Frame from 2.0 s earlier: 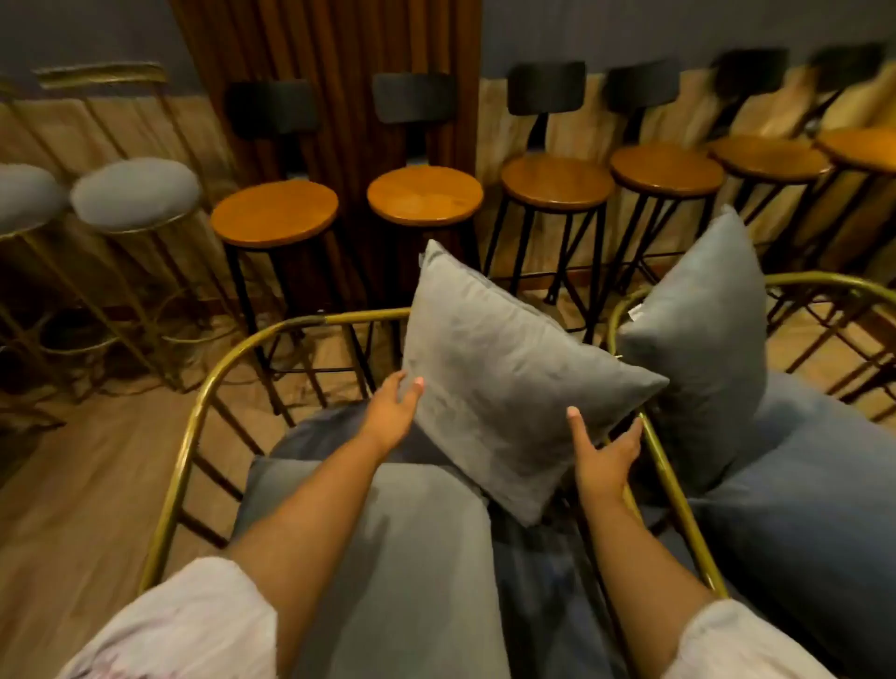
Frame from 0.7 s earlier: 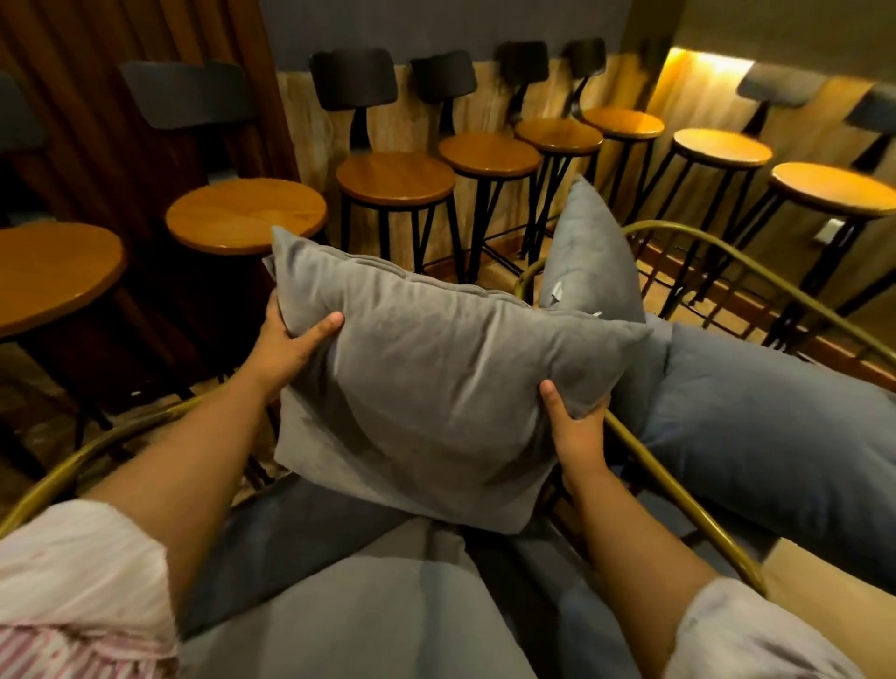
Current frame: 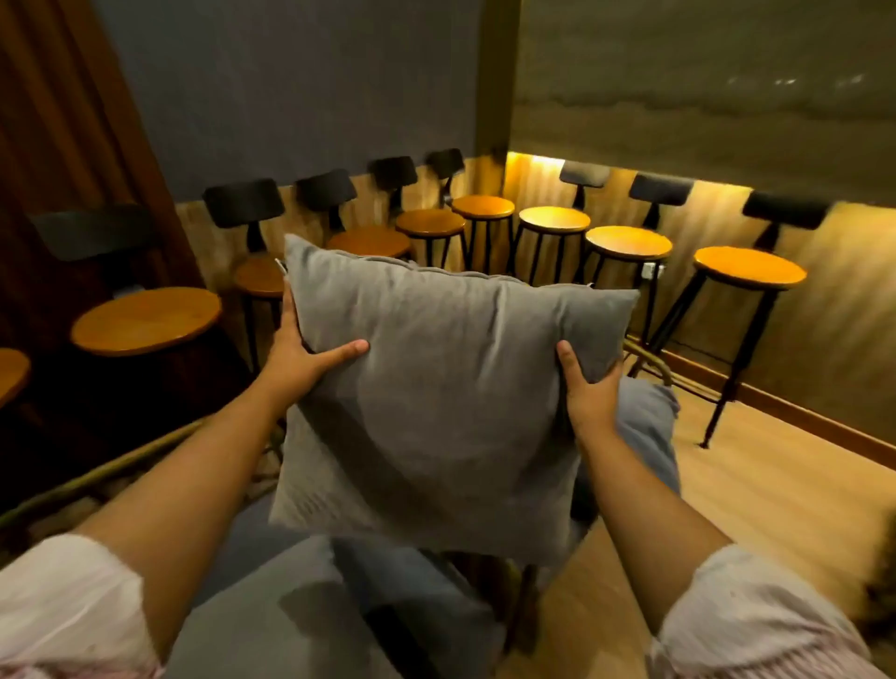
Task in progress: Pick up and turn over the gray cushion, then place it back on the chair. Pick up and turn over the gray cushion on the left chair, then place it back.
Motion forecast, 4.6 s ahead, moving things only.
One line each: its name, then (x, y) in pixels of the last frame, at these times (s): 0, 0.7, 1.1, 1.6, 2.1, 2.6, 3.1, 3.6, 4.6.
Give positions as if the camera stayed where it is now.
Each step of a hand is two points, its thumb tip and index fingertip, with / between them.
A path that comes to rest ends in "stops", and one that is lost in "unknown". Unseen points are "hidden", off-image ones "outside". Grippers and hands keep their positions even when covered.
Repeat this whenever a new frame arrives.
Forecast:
gray cushion with zipper seam: (441, 399) (587, 401) (571, 393) (552, 426) (514, 397) stops
flat light gray cushion: (280, 623) (280, 623) (280, 623) (280, 623) (280, 623) (280, 623) (280, 623) (280, 623) (317, 674)
left hand: (370, 340)/(290, 271) (580, 307)/(514, 276) (557, 291)/(510, 275) (552, 334)/(526, 329) (572, 347)/(545, 338) (484, 460)/(446, 466) outside outside outside
right hand: (562, 344)/(613, 339) (724, 305)/(756, 311) (658, 284)/(680, 294) (598, 322)/(613, 311) (599, 335)/(598, 323) (513, 425)/(491, 403) (300, 607)/(303, 570) (279, 622)/(307, 584) (328, 547)/(353, 518)

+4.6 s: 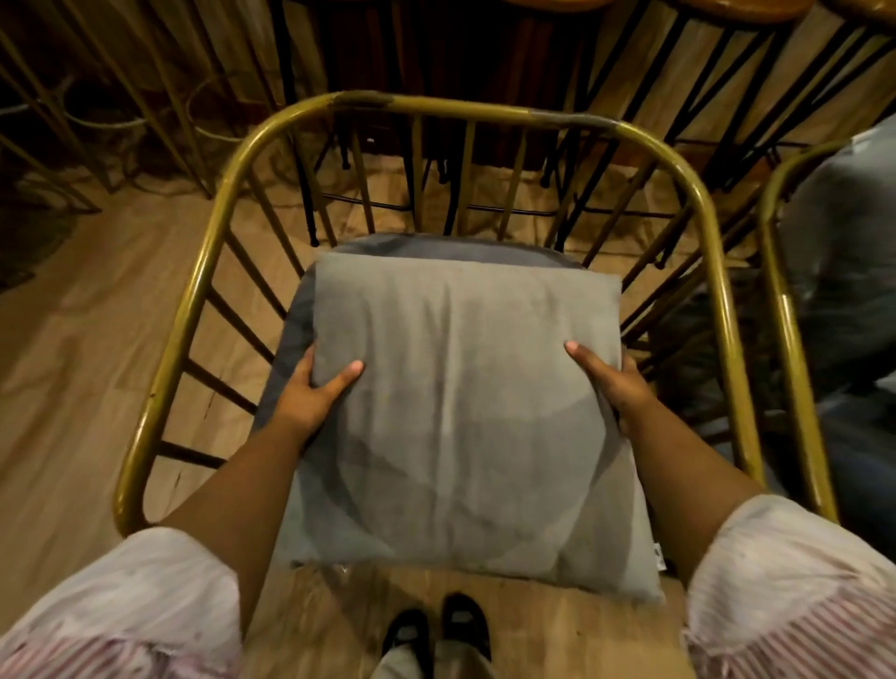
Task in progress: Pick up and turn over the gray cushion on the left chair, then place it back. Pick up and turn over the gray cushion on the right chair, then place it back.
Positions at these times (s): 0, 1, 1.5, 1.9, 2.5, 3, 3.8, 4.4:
gray cushion with zipper seam: (869, 375) (869, 375) (869, 375) (869, 375) (869, 375) (872, 448) outside (833, 321)
flat light gray cushion: (466, 420) (458, 449) (449, 426) stops
left hand: (360, 360)/(326, 339) (365, 377)/(319, 364) (635, 332)/(603, 316) outside outside outside outside outside
right hand: (571, 345)/(606, 339) (554, 376)/(596, 362) (742, 382)/(753, 343) outside outside outside outside outside

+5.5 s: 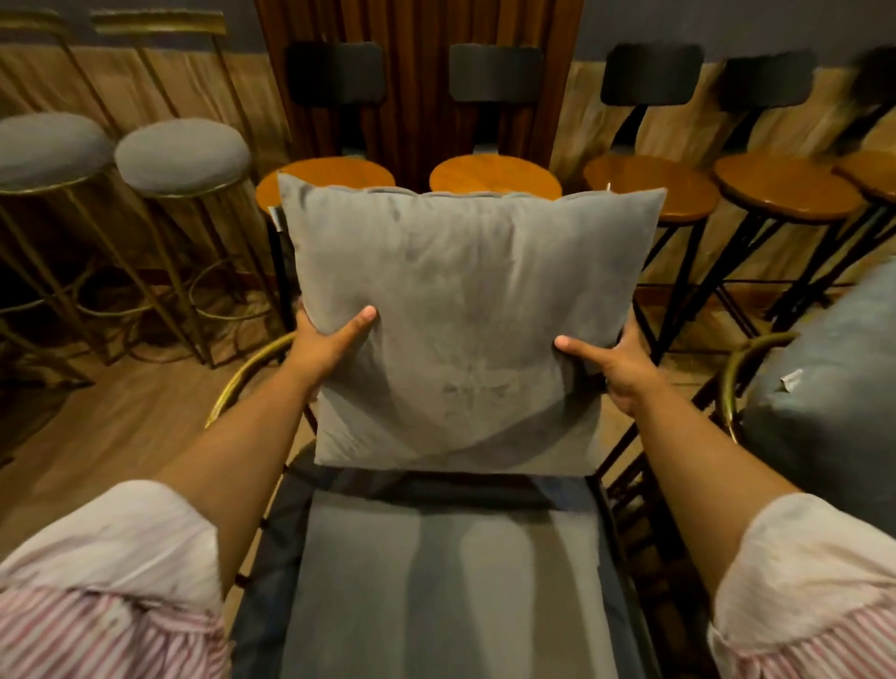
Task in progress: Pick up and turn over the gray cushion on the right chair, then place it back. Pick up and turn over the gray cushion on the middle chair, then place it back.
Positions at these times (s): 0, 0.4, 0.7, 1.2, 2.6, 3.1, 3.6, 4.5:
gray cushion with zipper seam: (465, 329) (459, 387) (457, 388) (460, 395) stops
plump gray cushion with white tag: (833, 406) (833, 406) (833, 406) (833, 406) (833, 406) (833, 406) (794, 429) (836, 392)
left hand: (372, 303)/(311, 290) (376, 369)/(328, 363) (377, 366)/(327, 367) (396, 389)/(359, 380) outside outside/(830, 457) (833, 385)/(735, 408) outside/(889, 372)
right hand: (554, 339)/(602, 295) (529, 413)/(572, 378) (532, 406)/(582, 371) (560, 424)/(578, 415) outside outside outside outside

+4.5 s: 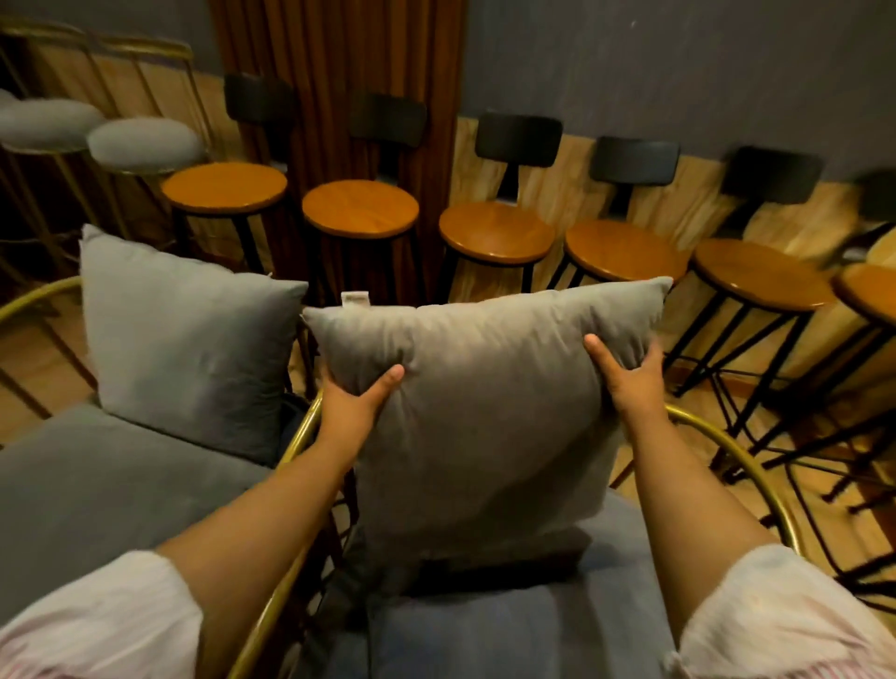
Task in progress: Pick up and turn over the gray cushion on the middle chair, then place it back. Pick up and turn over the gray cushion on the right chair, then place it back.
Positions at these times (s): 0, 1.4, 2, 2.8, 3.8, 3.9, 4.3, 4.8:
plump gray cushion with white tag: (490, 413) (107, 426) (164, 461) (147, 425) stops
blue-gray cushion: (511, 637) (511, 637) (511, 637) (511, 637) (511, 637) (511, 637) outside outside
left hand: (397, 370)/(331, 346) outside (39, 374)/(25, 328) (215, 472)/(236, 438) outside/(413, 659) outside outside (470, 659)/(410, 616)
right hand: (589, 337)/(641, 320) (118, 262)/(230, 280) (92, 376)/(185, 350) (306, 529)/(318, 525) outside outside outside outside

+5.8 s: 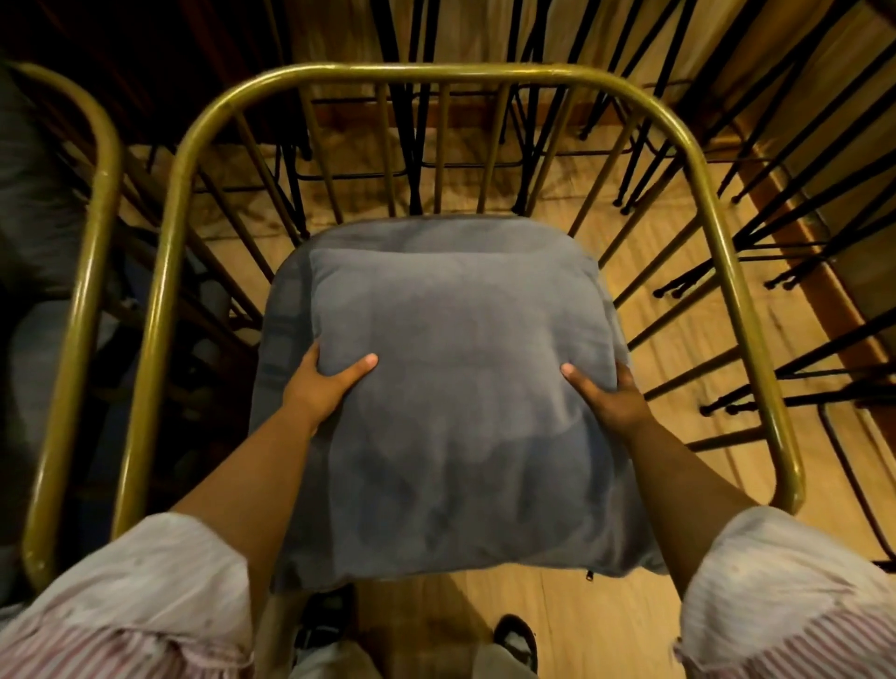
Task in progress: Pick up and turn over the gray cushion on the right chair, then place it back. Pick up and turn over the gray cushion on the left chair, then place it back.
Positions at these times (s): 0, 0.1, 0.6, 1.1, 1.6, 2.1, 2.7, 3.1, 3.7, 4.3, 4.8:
plump gray cushion with white tag: outside outside outside outside outside outside outside outside (318, 164) (457, 61) (461, 150)
blue-gray cushion: (469, 406) (466, 409) (542, 301) stops
left hand: (378, 354)/(331, 338) (383, 364)/(327, 347) (373, 378)/(342, 367) outside outside outside outside unknown
right hand: (567, 362)/(605, 347) (560, 371)/(595, 351) (524, 351)/(553, 329) outside/(9, 269) outside outside outside outside outside outside (559, 12)/(610, 47)

